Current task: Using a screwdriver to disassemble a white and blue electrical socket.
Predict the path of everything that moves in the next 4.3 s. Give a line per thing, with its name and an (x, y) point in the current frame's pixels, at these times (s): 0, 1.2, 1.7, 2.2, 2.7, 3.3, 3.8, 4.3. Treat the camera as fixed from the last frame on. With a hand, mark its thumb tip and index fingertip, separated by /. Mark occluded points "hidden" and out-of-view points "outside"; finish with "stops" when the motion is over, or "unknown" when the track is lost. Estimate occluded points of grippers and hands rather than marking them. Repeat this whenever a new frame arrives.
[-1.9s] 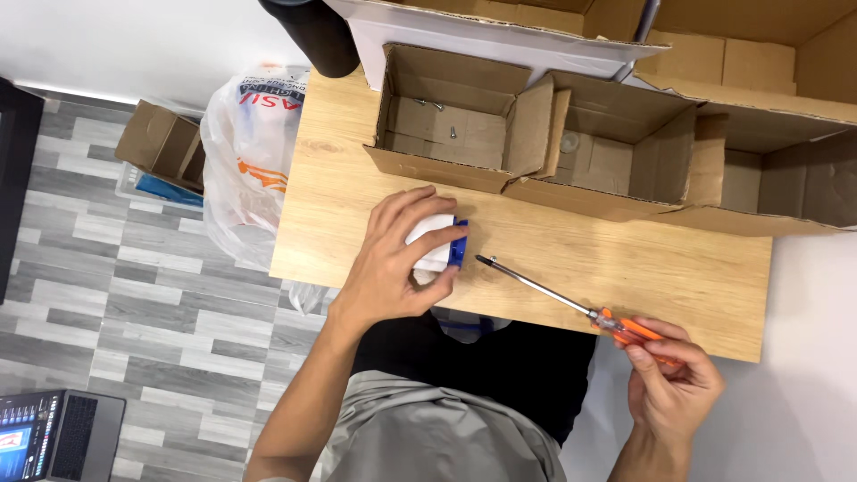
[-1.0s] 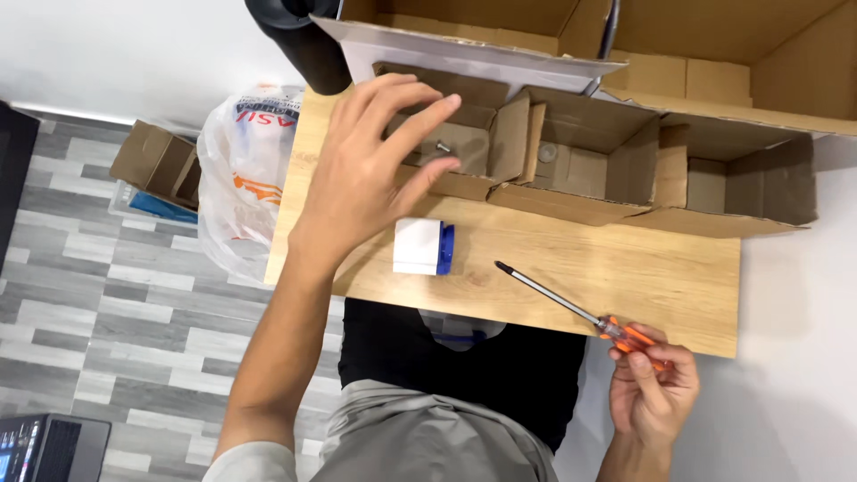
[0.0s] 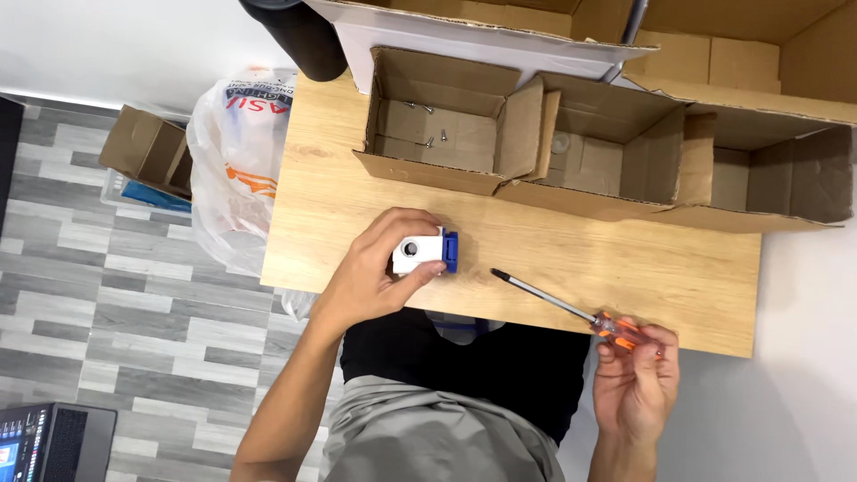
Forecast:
orange-handled screwdriver: (589, 317) (550, 272) (534, 245) (539, 239) stops
white socket housing: (418, 253) (387, 259) (442, 267) (472, 283) (477, 251) stops
blue socket with flip lid: (450, 252) (423, 262) (468, 265) (478, 265) (437, 268) (447, 317) (490, 333) (503, 325)
black rubber gasket: hidden hidden hidden hidden hidden (448, 312) (490, 328) (502, 323)
left hand: (442, 262)/(439, 235) (396, 269)/(396, 248) (444, 294)/(446, 238) (482, 293)/(494, 250) (415, 282)/(434, 235) (417, 308)/(449, 283) (462, 323)/(493, 297) (493, 363)/(487, 296)
right hand: (647, 344)/(647, 332) (589, 300)/(604, 291) (564, 267)/(583, 247) (465, 289)/(486, 224) (465, 277)/(493, 218) (501, 315)/(527, 285) (472, 364)/(521, 306) (484, 353)/(524, 295)

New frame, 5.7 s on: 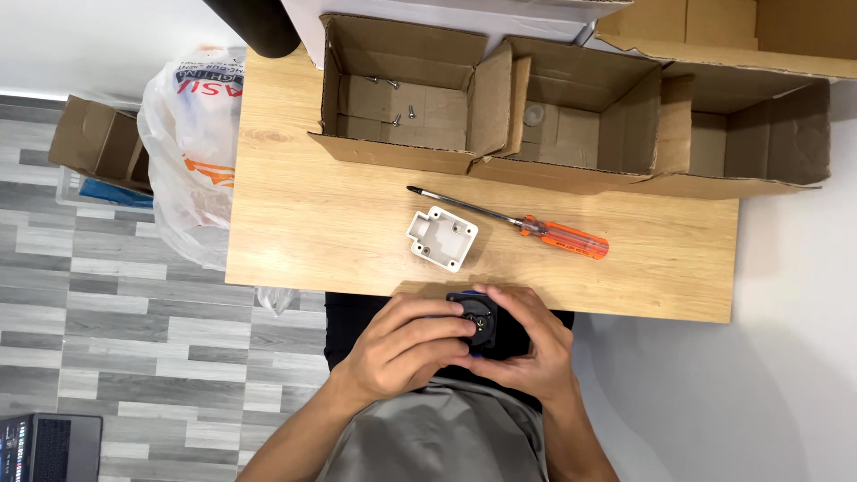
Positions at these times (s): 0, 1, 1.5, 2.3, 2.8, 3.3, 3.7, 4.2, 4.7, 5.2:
white socket housing: (443, 238) (443, 238) (443, 238) (443, 238) (458, 245) (378, 198) stops
blue socket with flip lid: (475, 323) (468, 323) (528, 281) (523, 294) (526, 279) (489, 253) (508, 260) (497, 259) stops
black rubber gasket: (473, 320) (455, 319) (455, 298) (703, 139) stops
left hand: (463, 356)/(466, 347) (425, 322)/(423, 327) (434, 278)/(438, 282) (758, 221)/(780, 187) (486, 274)/(477, 247) (398, 239)/(380, 222) (509, 303)/(495, 210) (480, 274)/(491, 219) (478, 274)/(491, 219) (486, 290)/(486, 217)
right hand: (454, 357)/(489, 289) (455, 345)/(485, 301) (505, 298)/(554, 264) (510, 301)/(549, 268) (504, 307)/(551, 257) (469, 281)/(503, 224) (487, 297)/(523, 227) (480, 296)/(512, 228) stops

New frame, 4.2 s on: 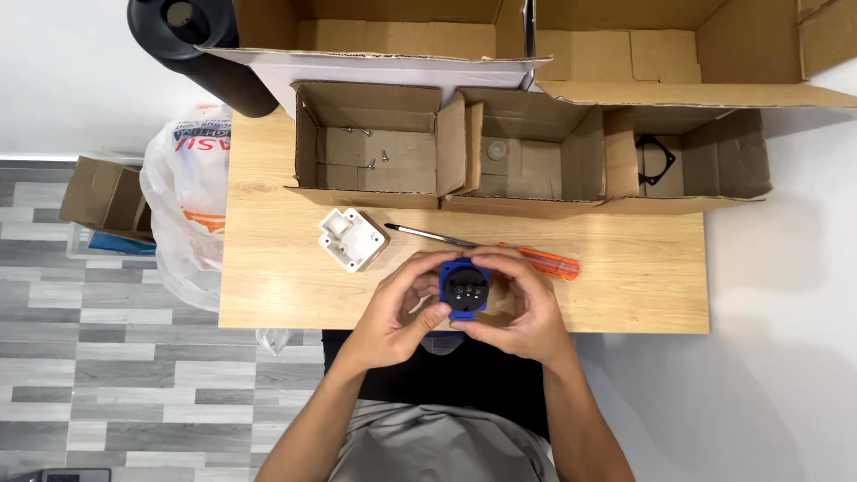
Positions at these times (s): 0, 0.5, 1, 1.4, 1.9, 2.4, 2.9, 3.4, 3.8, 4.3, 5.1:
left hand: (450, 304)/(456, 251) (448, 304)/(456, 251) (457, 318)/(452, 250) (453, 300)/(453, 248) (448, 298)/(446, 249) (456, 321)/(451, 250) (461, 320)/(451, 254) (467, 323)/(454, 257) stops
right hand: (453, 324)/(476, 258) (454, 322)/(477, 254) (454, 322)/(476, 253) (461, 310)/(477, 253) (470, 299)/(481, 262) (468, 293)/(477, 270) (475, 294)/(475, 267) (470, 315)/(470, 271) (465, 318)/(471, 271) (456, 323)/(473, 270) (457, 322)/(474, 274)

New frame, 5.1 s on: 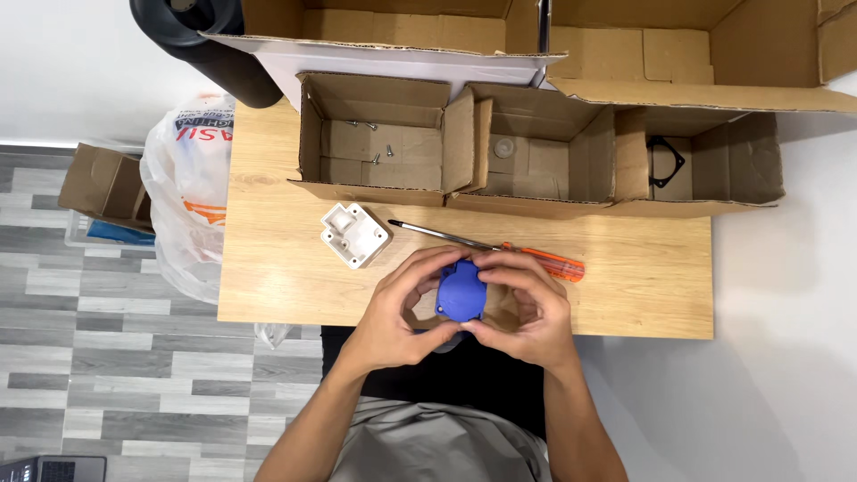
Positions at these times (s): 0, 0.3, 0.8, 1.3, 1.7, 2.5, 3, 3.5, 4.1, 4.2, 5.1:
left hand: (466, 329)/(461, 252) (467, 330)/(459, 250) (467, 327)/(458, 249) (466, 326)/(469, 259) (465, 332)/(472, 268) (461, 336)/(467, 272) (465, 332)/(467, 267) (469, 328)/(460, 260) (465, 324)/(451, 255) stops
right hand: (460, 322)/(479, 274) (463, 322)/(482, 274) (462, 324)/(484, 271) (477, 318)/(494, 271) (503, 299)/(510, 260) (518, 279)/(524, 256) (510, 293)/(520, 260) (479, 328)/(511, 264) (469, 329)/(503, 268) (465, 326)/(500, 268) (464, 322)/(496, 271)

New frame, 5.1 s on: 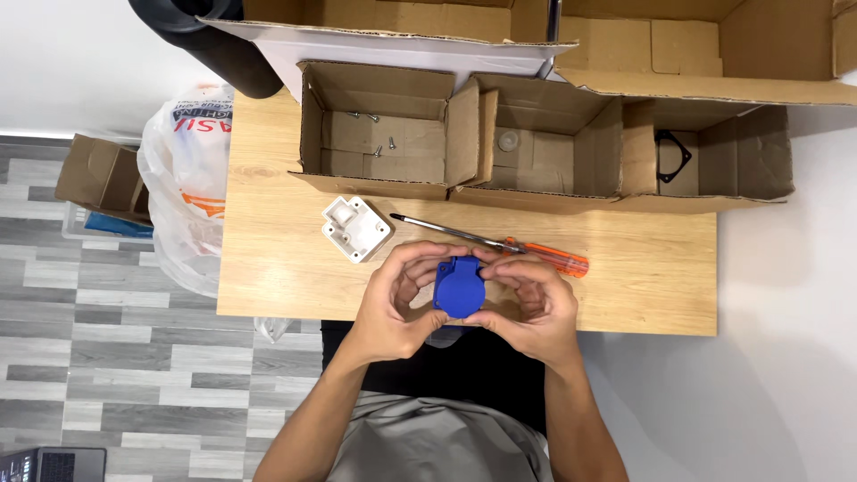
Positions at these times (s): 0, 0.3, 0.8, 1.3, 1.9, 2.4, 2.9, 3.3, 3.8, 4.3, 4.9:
white socket housing: (356, 229) (356, 229) (356, 229) (356, 229) (356, 229) (357, 233) (388, 265) (436, 270) (437, 276) (439, 287) (440, 288)
blue socket with flip lid: (459, 288) (457, 288) (446, 298) (360, 57) (351, 16) stops
left hand: (464, 317)/(448, 249) (461, 323)/(443, 252) (470, 347)/(439, 275) (378, 121)/(275, 0) (361, 27)/outside (375, 272)/(323, 216) (358, 300)/(334, 238) (424, 311)/(414, 248) (421, 306)/(419, 250) (422, 312)/(423, 260) (421, 313)/(422, 264)
right hand: (467, 318)/(500, 267) (466, 318)/(495, 269) (461, 324)/(473, 283) (465, 329)/(468, 303) (463, 326)/(469, 304) (455, 322)/(457, 299) (453, 313)/(456, 291) (457, 309)/(466, 274) (448, 303)/(462, 243) (444, 306)/(451, 256) (443, 305)/(450, 257)

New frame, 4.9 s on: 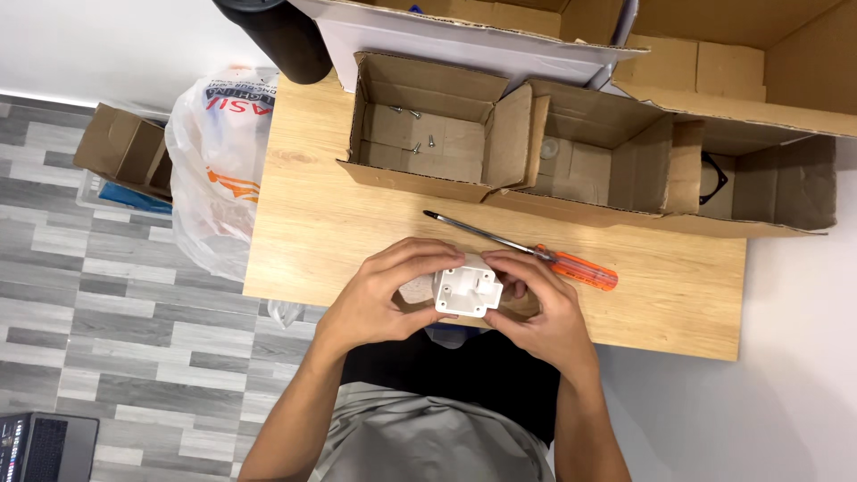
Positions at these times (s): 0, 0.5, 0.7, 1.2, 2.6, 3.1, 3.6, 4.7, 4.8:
white socket housing: (467, 289) (467, 289) (465, 288) (464, 288) (467, 276) (485, 288) (479, 293) (486, 285) (488, 286)
left hand: (457, 312)/(465, 264) (455, 314)/(462, 264) (455, 313)/(460, 260) (454, 316)/(457, 256) (451, 301)/(460, 248) (483, 321)/(490, 252) (476, 330)/(478, 238) (464, 305)/(474, 267) (467, 305)/(472, 275)
right hand: (474, 307)/(487, 259) (473, 308)/(488, 260) (473, 309)/(488, 259) (473, 311)/(491, 259) (481, 317)/(507, 261) (490, 314)/(514, 261) (484, 321)/(507, 263) (495, 318)/(523, 257) (502, 320)/(523, 259)

